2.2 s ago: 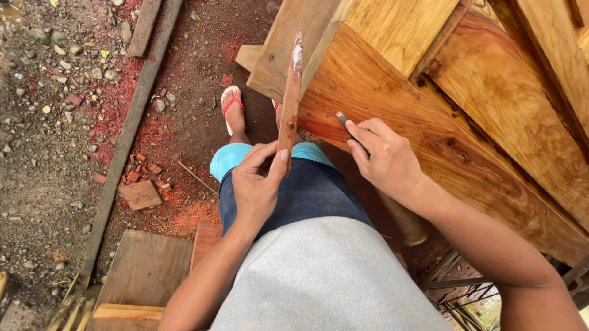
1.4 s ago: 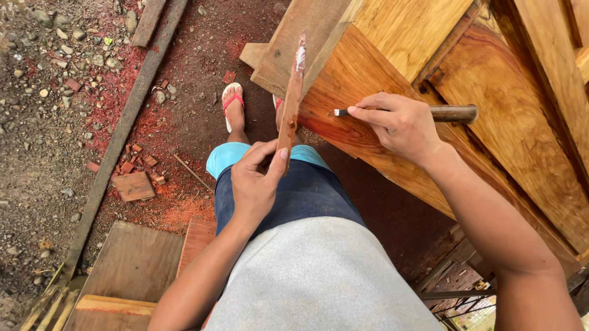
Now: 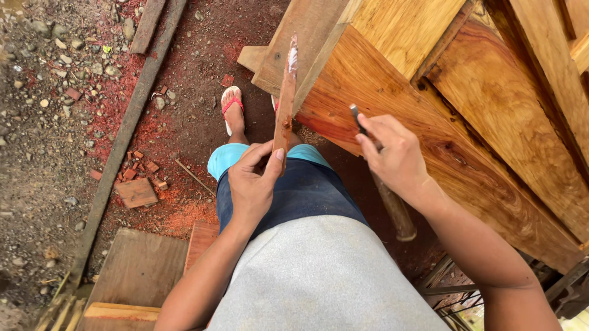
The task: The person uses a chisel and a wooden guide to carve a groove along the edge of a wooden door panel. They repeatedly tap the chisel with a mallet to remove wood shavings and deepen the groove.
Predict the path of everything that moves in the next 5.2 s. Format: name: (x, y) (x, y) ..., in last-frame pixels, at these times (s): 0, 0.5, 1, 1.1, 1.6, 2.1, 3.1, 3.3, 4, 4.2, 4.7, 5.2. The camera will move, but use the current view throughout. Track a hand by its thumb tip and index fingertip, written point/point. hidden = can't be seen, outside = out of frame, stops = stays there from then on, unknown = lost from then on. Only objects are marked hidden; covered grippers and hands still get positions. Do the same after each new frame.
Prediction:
pointed wooden stick with putty: (286, 105) (276, 101) (288, 90) (307, 94) (318, 96) (307, 85) (352, 76) (408, 70) outside outside outside outside
wooden-handled chisel: (380, 172) (364, 178) (377, 177) (387, 170) (427, 132) (394, 162) (416, 177) (441, 163) (402, 112) (380, 83) (387, 81) (346, 96)
left hand: (279, 150)/(281, 141) (271, 146)/(275, 139) (283, 142)/(283, 132) (299, 142)/(299, 132) (307, 142)/(307, 132) (296, 133)/(297, 124) (335, 121)/(335, 112) (381, 118)/(382, 106) (320, 12)/(322, 2) outside outside outside
right hand: (363, 134)/(357, 118) (351, 170)/(346, 158) (360, 164)/(358, 152) (369, 153)/(369, 141) (397, 106)/(390, 103) (383, 114)/(383, 98) (401, 157)/(406, 142) (419, 136)/(419, 124) (391, 88)/(396, 71) (370, 59)/(373, 39) (368, 48)/(364, 29) (346, 50)/(355, 34)

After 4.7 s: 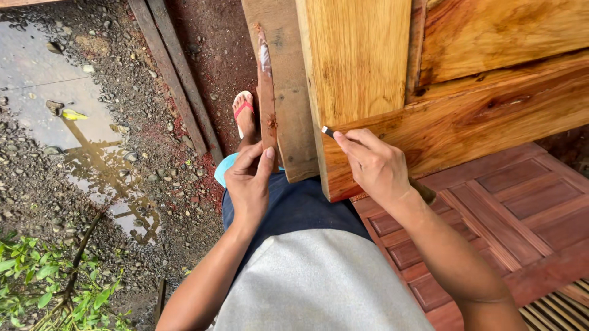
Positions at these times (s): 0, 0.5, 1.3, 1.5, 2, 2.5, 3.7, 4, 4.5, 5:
pointed wooden stick with putty: (267, 97) (275, 102) (325, 106) (363, 54) (416, 20) (418, 20) (419, 27) (425, 27) (432, 69) (421, 52)
wooden-handled chisel: (378, 165) (354, 196) (401, 199) (427, 181) (427, 171) (434, 187) (407, 185) (383, 191) (423, 155) (428, 173)
left hand: (271, 149)/(269, 139) (274, 151)/(272, 140) (315, 159)/(316, 151) (341, 109)/(342, 104) (379, 63)/(382, 56) (380, 62)/(382, 54) (381, 65)/(385, 55) (382, 66)/(387, 57) (392, 98)/(396, 87) (385, 83)/(388, 75)
right hand: (347, 147)/(335, 136) (333, 156)/(331, 138) (384, 180)/(382, 167) (412, 152)/(412, 139) (414, 140)/(414, 127) (415, 144)/(412, 132) (406, 142)/(409, 128) (390, 137)/(390, 128) (415, 125)/(421, 107) (417, 143)/(418, 129)

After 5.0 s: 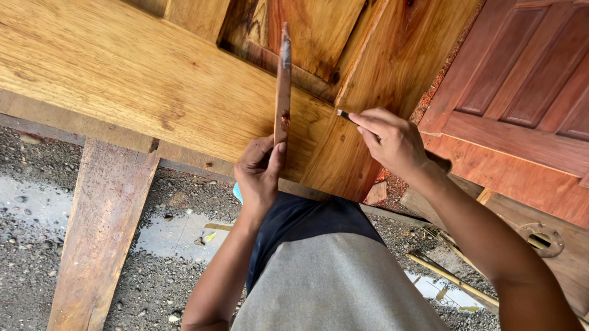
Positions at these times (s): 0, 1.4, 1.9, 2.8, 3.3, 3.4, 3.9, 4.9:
wooden-handled chisel: (394, 141) (377, 187) (374, 147) (373, 189) (369, 154) (371, 154) (364, 188) (383, 151)
right hand: (362, 126)/(352, 117) (346, 151)/(338, 135) (354, 133)/(343, 124) (352, 150)/(348, 128) (349, 139)/(341, 127) (349, 136)/(341, 127) (340, 146)/(337, 132) (361, 124)/(357, 108)

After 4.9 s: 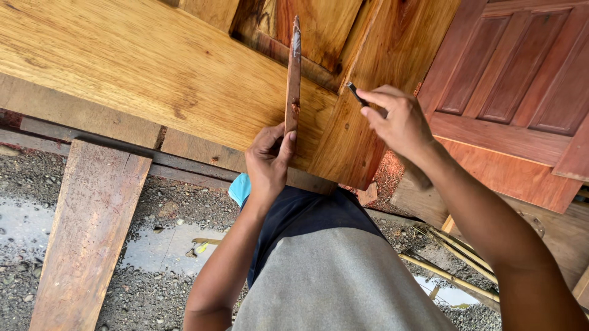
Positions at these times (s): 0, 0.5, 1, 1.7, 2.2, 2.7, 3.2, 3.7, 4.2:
pointed wooden stick with putty: (294, 85) (295, 85) (294, 86) (286, 94) (227, 174) (271, 131) (239, 89) (151, 31) (115, 55)
wooden-handled chisel: (388, 134) (401, 112) (420, 119) (454, 99) (413, 158) (370, 178) (292, 158) (204, 118) (175, 131)
left hand: (295, 133)/(291, 122) (296, 132)/(292, 121) (295, 132)/(291, 121) (287, 143)/(288, 133) (242, 214)/(242, 206) (276, 174)/(275, 172) (224, 133)/(227, 131) (151, 98)/(156, 96) (116, 110)/(121, 111)
right hand: (367, 110)/(362, 94) (365, 103)/(355, 100) (366, 101)/(357, 103) (392, 87)/(367, 85) (393, 130)/(386, 114) (353, 149)/(348, 136) (281, 128)/(283, 108) (178, 98)/(163, 78) (135, 111)/(108, 92)

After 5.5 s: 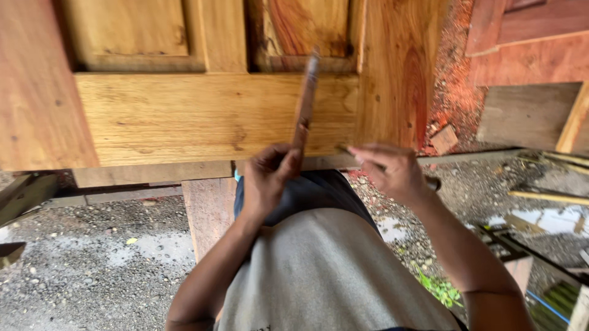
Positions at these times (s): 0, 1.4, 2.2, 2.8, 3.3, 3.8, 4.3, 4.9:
pointed wooden stick with putty: (305, 110) (278, 119) (270, 129) (187, 136) (118, 148) (88, 160) (44, 175) (32, 174)
wooden-handled chisel: (389, 167) (384, 210) (328, 185) (260, 202) (177, 187) (125, 187) (138, 134) (126, 127)
left hand: (300, 152)/(301, 152) (282, 157)/(283, 155) (277, 179)/(274, 173) (199, 178)/(203, 169) (135, 188)/(140, 180) (110, 203)/(110, 195) (74, 211)/(76, 204) (60, 208)/(62, 203)
right hand: (363, 159)/(352, 152) (358, 175)/(359, 161) (299, 176)/(290, 169) (231, 187)/(216, 177) (161, 184)/(146, 186) (117, 186)/(96, 190) (122, 138)/(108, 141) (113, 136)/(110, 142)

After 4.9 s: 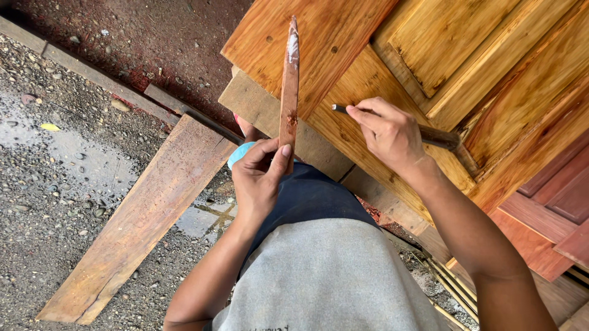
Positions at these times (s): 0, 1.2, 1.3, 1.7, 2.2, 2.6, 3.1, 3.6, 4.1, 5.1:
pointed wooden stick with putty: (290, 95) (201, 71) (196, 74) (251, 106) (232, 86) (271, 94) (247, 79) (182, 37) (182, 15) (228, 4)
wooden-handled chisel: (396, 125) (378, 169) (373, 164) (308, 161) (327, 154) (351, 148) (359, 127) (334, 69) (343, 81) (274, 83)
left hand: (290, 146)/(291, 141) (219, 128)/(220, 120) (215, 130)/(216, 121) (248, 147)/(252, 142) (237, 143)/(240, 137) (271, 149)/(271, 140) (252, 137)/(252, 127) (189, 92)/(191, 86) (183, 72)/(186, 65) (219, 65)/(218, 53)
right hand: (360, 113)/(347, 112) (361, 128)/(354, 107) (355, 132)/(348, 112) (273, 148)/(263, 141) (295, 137)/(281, 130) (313, 137)/(298, 133) (331, 115)/(311, 104) (300, 56)/(282, 46) (300, 63)/(289, 59) (250, 67)/(235, 44)

